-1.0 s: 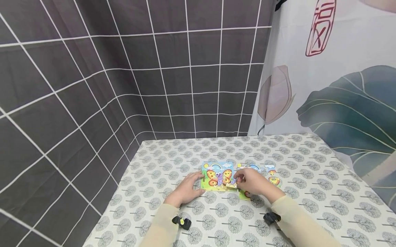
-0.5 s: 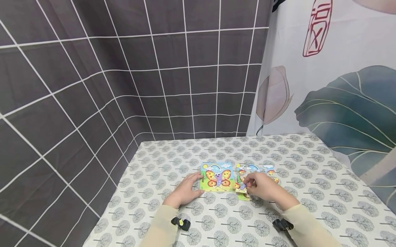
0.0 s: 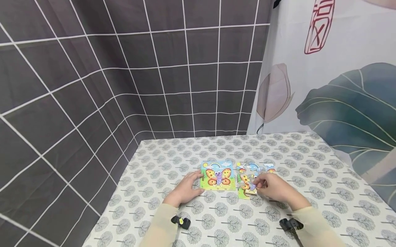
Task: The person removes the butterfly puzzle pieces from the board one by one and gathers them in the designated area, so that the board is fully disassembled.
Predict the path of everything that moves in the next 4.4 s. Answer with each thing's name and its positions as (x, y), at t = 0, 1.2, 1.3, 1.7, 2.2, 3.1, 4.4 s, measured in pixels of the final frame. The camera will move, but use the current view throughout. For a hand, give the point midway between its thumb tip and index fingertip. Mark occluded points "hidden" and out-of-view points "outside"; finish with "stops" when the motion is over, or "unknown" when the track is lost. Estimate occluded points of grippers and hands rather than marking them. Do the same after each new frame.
puzzle piece with purple butterfly body: (251, 188) (261, 193) stops
right hand: (259, 190) (270, 196) (270, 196) (270, 196) (269, 194) (240, 183) (234, 185)

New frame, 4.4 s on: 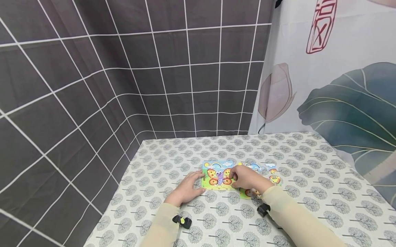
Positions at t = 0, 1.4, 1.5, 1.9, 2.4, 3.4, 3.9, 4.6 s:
corner puzzle piece with orange wing: (229, 183) (230, 180) (231, 180) (239, 178) (251, 181) (276, 191) (280, 192) (280, 193)
right hand: (235, 185) (238, 179) (239, 178) (247, 177) (260, 180) (284, 188) (288, 191) (287, 190)

